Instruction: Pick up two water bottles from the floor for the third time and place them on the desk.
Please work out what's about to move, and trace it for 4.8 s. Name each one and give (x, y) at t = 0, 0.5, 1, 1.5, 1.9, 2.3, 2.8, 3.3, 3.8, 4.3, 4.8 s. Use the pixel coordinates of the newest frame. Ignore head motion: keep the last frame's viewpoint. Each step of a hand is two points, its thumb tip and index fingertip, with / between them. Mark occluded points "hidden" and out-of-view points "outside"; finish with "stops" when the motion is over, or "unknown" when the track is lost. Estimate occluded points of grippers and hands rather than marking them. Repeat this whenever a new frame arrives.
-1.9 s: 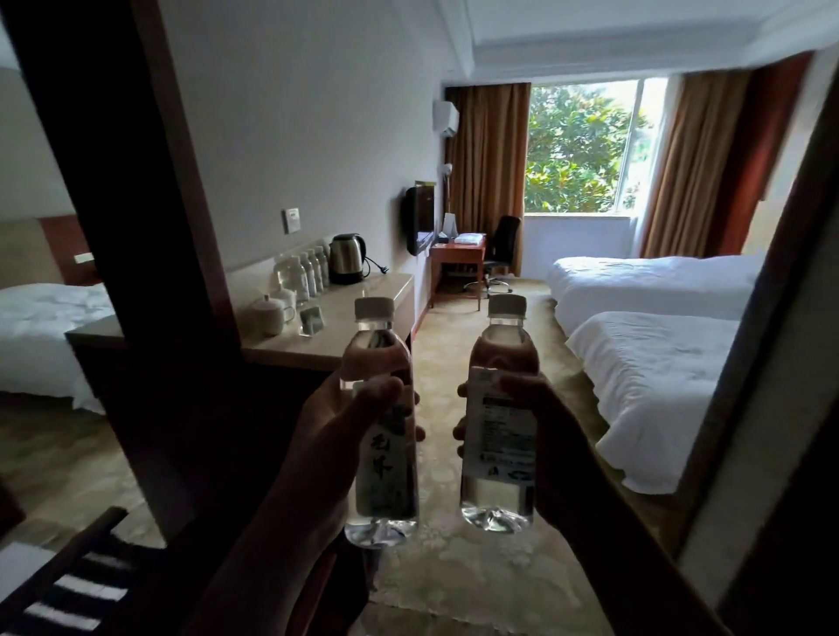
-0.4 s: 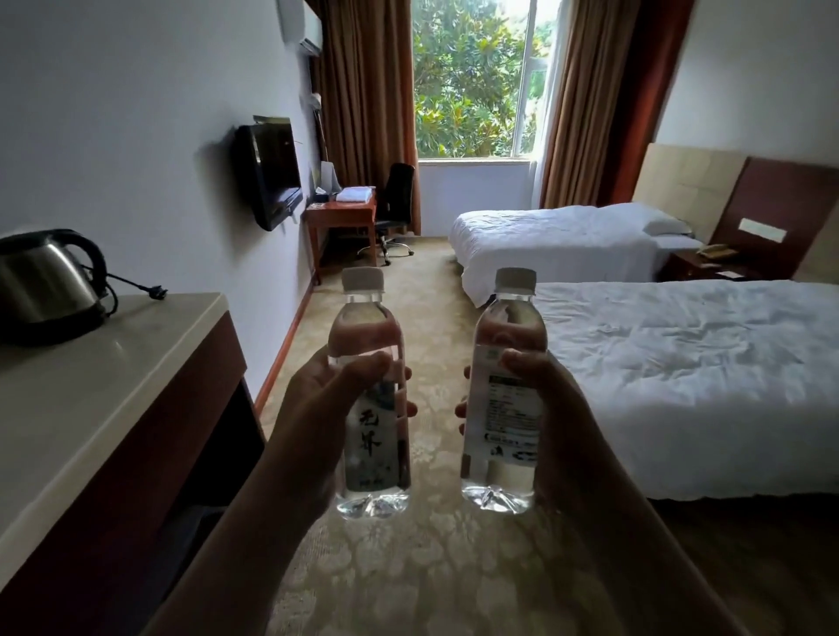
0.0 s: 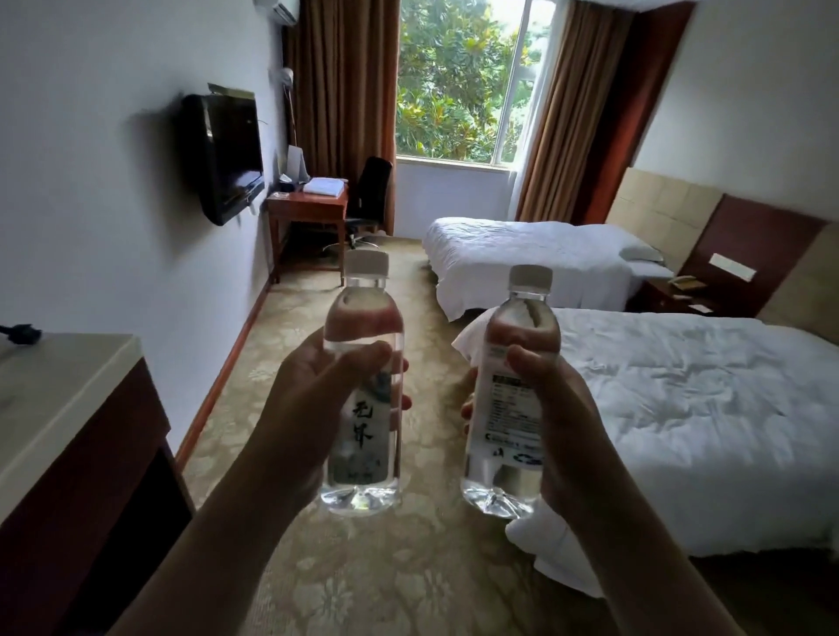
clear water bottle with white cap: (363, 387) (427, 280) (421, 227) (390, 196) (392, 182) (391, 167) (372, 154) (378, 149) (365, 143) (347, 139) (327, 145)
clear water bottle with white cap: (513, 395) (505, 267) (468, 206) (416, 169) (415, 161) (412, 150) (387, 138) (391, 135) (380, 131) (357, 127) (337, 131)
left hand: (386, 356)/(385, 333) (440, 258)/(444, 247) (433, 211)/(430, 213) (395, 184)/(396, 184) (397, 172)/(398, 173) (396, 159)/(397, 161) (375, 146)/(376, 148) (382, 142)/(382, 145) (369, 136)/(366, 141) (349, 134)/(348, 137) (327, 140)/(323, 141)
right hand: (506, 361)/(482, 348) (503, 263)/(492, 264) (461, 213)/(452, 219) (418, 181)/(414, 185) (418, 171)/(415, 175) (412, 159)/(408, 161) (388, 147)/(386, 148) (391, 143)/(390, 147) (376, 139)/(374, 141) (357, 133)/(354, 137) (333, 139)/(329, 142)

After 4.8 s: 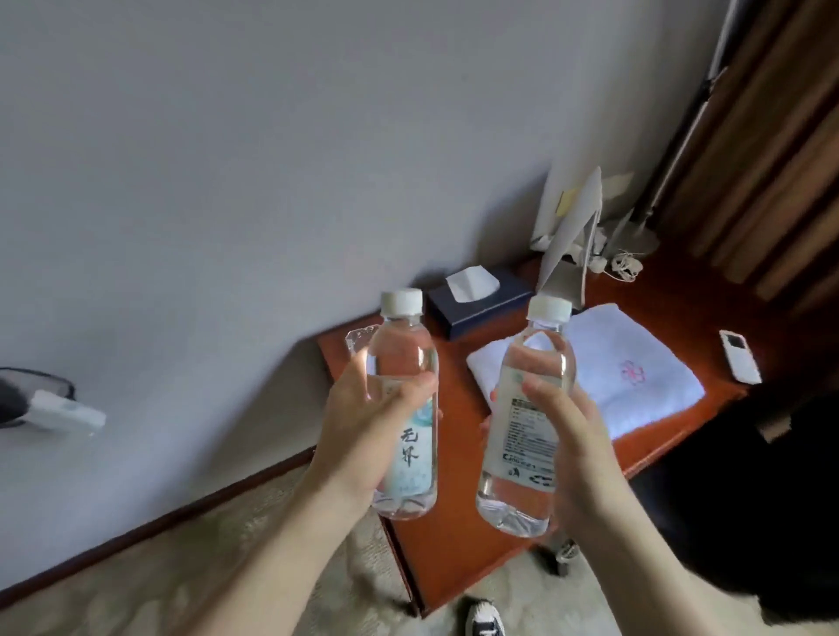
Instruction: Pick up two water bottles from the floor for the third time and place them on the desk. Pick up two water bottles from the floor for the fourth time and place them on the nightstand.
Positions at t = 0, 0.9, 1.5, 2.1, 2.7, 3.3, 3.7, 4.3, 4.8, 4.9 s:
clear water bottle with white cap: (402, 408) (387, 409) (375, 408) (365, 364) (361, 355) (363, 355) (363, 355) hidden hidden hidden
clear water bottle with white cap: (528, 420) (430, 385) (421, 382) (393, 343) (389, 337) (389, 343) (389, 343) hidden hidden hidden
left hand: (434, 381)/(420, 357) (408, 418)/(383, 396) (394, 421)/(370, 405) (378, 384)/(360, 373) (371, 381)/(357, 369) (367, 382)/(336, 372) (244, 365)/(238, 361) unknown
right hand: (524, 386)/(508, 362) (411, 414)/(436, 377) (410, 417)/(424, 393) (388, 377)/(398, 353) (385, 373)/(397, 352) (398, 376)/(417, 349) (347, 323)/(347, 316) unknown

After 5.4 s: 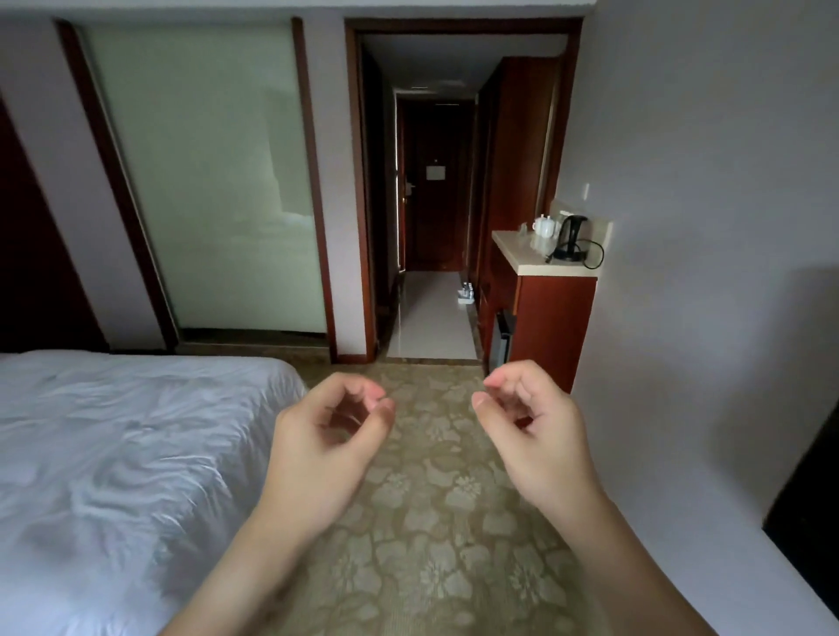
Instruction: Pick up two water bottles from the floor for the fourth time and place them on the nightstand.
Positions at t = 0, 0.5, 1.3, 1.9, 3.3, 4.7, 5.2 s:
left hand: (385, 404)/(381, 405) (352, 268)/(352, 273) (393, 213)/(393, 214) (382, 206)/(382, 204) (420, 191)/(419, 191) (435, 187)/(435, 187) (446, 194)/(446, 193)
right hand: (471, 399)/(482, 396) (403, 269)/(408, 267) (417, 221)/(418, 217) (402, 207)/(403, 204) (429, 191)/(430, 189) (445, 188)/(445, 187) (453, 195)/(454, 195)

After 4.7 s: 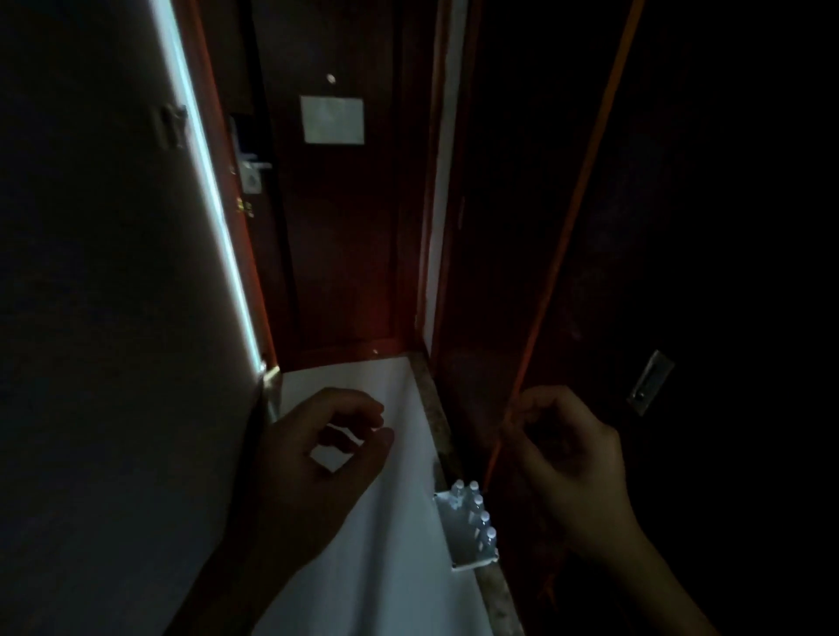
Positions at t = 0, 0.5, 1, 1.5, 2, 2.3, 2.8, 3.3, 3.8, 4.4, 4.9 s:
clear water bottle with white cap: (456, 494) (456, 494) (456, 494) (456, 494) (456, 494) (457, 494) (458, 486) (477, 386) (494, 268) (515, 220) (573, 275)
clear water bottle with white cap: (486, 543) (486, 543) (486, 543) (486, 543) (486, 543) (489, 543) (490, 519) (507, 417) (534, 278) (552, 246) (596, 412)
left hand: (384, 437)/(386, 415) (435, 319)/(436, 314) (464, 328)/(466, 321) (462, 401)/(465, 397) (457, 486)/(460, 468) (459, 503)/(459, 488) (460, 492)/(461, 482) (482, 389)/(488, 386) (500, 266)/(510, 267) (524, 209)/(547, 225) (572, 252)/(635, 309)
right hand: (499, 426)/(509, 418) (487, 339)/(494, 332) (497, 356)/(507, 354) (484, 430)/(491, 424) (478, 520)/(497, 518) (476, 539)/(493, 538) (479, 517)/(493, 513) (506, 413)/(511, 412) (533, 269)/(541, 271) (553, 230)/(575, 232) (618, 358)/(684, 372)

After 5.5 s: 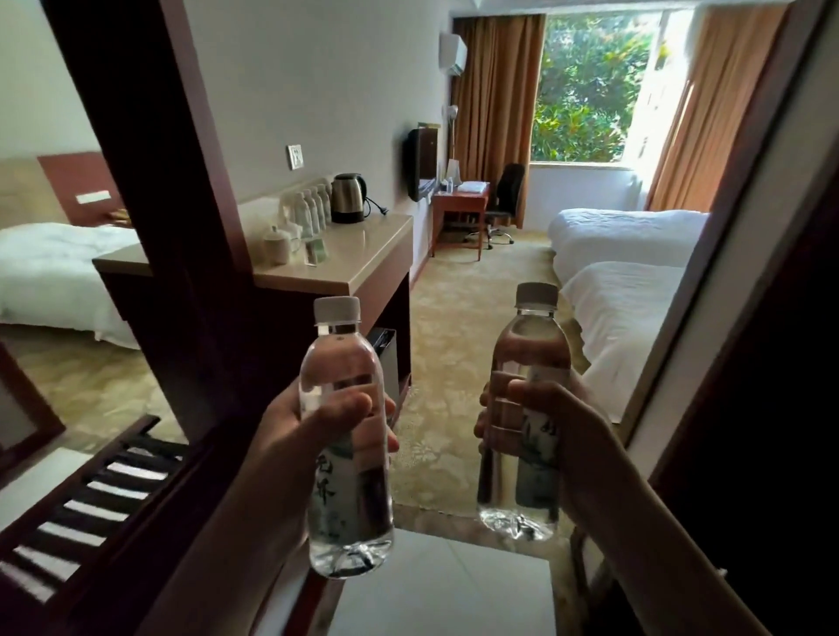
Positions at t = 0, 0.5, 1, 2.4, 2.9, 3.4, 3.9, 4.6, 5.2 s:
clear water bottle with white cap: (346, 441) (382, 256) (467, 218) (514, 168) (516, 159) (507, 156) (517, 153) (528, 148) (558, 147)
clear water bottle with white cap: (526, 414) (479, 274) (532, 238) (548, 185) (543, 175) (532, 168) (537, 168) (547, 161) (571, 161)
left hand: (363, 413)/(378, 399) (396, 252)/(407, 260) (477, 216)/(479, 227) (515, 172)/(518, 172) (515, 165)/(517, 166) (508, 159)/(510, 160) (517, 157)/(519, 159) (530, 150)/(532, 153) (562, 148)/(567, 154)
right hand: (502, 396)/(493, 359) (465, 256)/(474, 248) (525, 227)/(532, 220) (546, 179)/(547, 178) (539, 169)/(540, 171) (529, 163)/(530, 166) (534, 164)/(537, 165) (548, 156)/(548, 158) (573, 155)/(577, 161)

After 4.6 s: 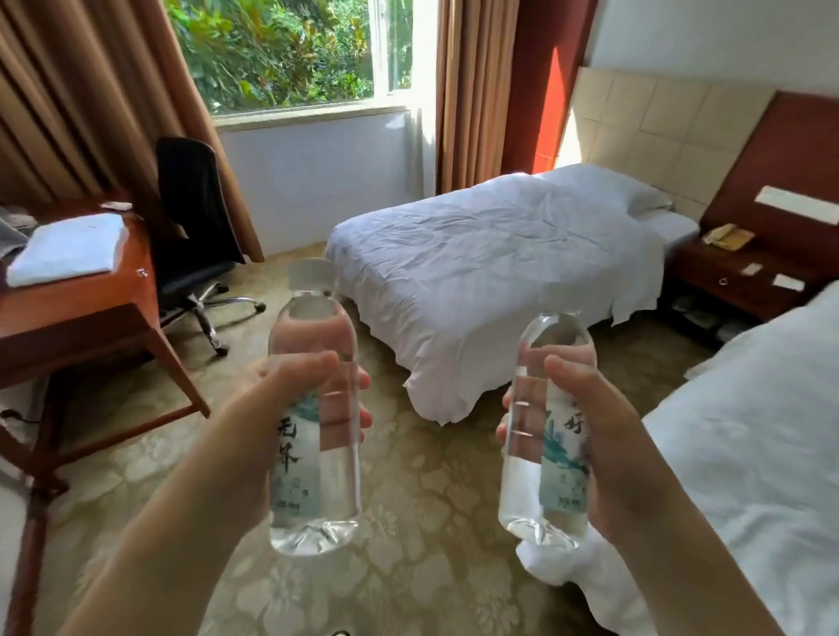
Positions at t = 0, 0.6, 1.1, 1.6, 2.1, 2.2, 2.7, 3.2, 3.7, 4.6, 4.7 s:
clear water bottle with white cap: (315, 412) (454, 209) (572, 152) (643, 122) (736, 116) (754, 116) (791, 107) (819, 95) outside (802, 198) (795, 214)
clear water bottle with white cap: (549, 418) (567, 266) (655, 215) (701, 160) (788, 148) (808, 145) outside outside outside (821, 209) (812, 219)
left hand: (334, 383)/(351, 369) (471, 181)/(488, 203) (591, 130)/(595, 152) (659, 100)/(667, 126) (757, 99)/(756, 122) (776, 102)/(771, 122) (808, 97)/(807, 108) (833, 86)/(835, 94) outside (808, 201)/(808, 198) (800, 218)/(801, 213)
right hand: (541, 372)/(524, 363) (574, 232)/(572, 247) (666, 186)/(653, 204) (703, 136)/(707, 159) (794, 129)/(794, 145) (813, 127)/(816, 138) outside outside outside (810, 209)/(823, 206) (802, 218)/(815, 215)

